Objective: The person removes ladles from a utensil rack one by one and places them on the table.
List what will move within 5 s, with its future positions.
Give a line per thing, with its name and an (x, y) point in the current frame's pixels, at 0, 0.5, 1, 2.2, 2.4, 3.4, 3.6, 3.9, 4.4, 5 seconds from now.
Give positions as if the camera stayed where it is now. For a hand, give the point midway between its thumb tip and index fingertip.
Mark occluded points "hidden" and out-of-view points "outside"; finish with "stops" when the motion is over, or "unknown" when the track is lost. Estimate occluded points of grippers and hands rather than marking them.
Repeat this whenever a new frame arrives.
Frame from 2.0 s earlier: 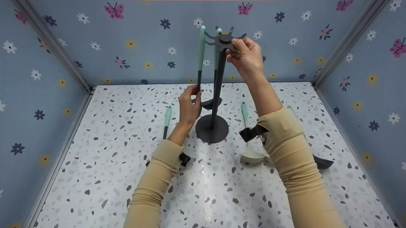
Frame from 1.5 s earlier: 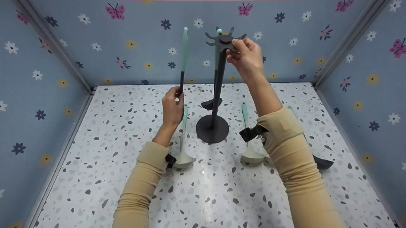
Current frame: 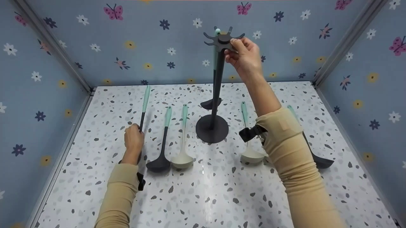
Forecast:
black ladle with mint handle: (142, 122) (144, 130) (146, 135) (145, 132) (143, 118) stops
left hand: (136, 128) (137, 136) (139, 137) (146, 125) (150, 117) (184, 59) (192, 49) (203, 39) (206, 43) (210, 47)
right hand: (227, 40) (227, 40) (227, 40) (227, 41) (228, 41) (236, 41) stops

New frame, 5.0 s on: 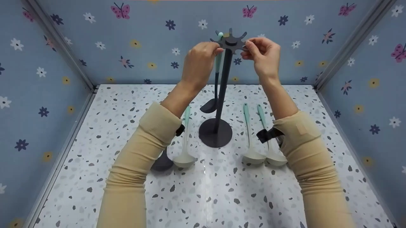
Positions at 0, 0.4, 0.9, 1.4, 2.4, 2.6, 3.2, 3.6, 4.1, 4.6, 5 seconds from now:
black ladle with mint handle: (217, 77) (217, 77) (217, 77) (217, 77) (217, 77) (217, 77) (215, 83) (216, 83) (213, 80) (190, 76) (170, 84)
left hand: (217, 48) (225, 55) (228, 56) (218, 59) (205, 85) (206, 86) (213, 90) (214, 91) (211, 88) (190, 85) (168, 90)

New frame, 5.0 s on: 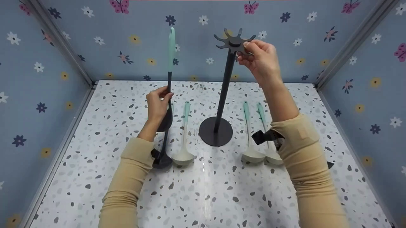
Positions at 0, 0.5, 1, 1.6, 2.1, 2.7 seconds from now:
black ladle with mint handle: (169, 80) (147, 93) (131, 109) (126, 125) (126, 130) hidden
left hand: (168, 87) (142, 99) (126, 112) (119, 128) (119, 134) unknown

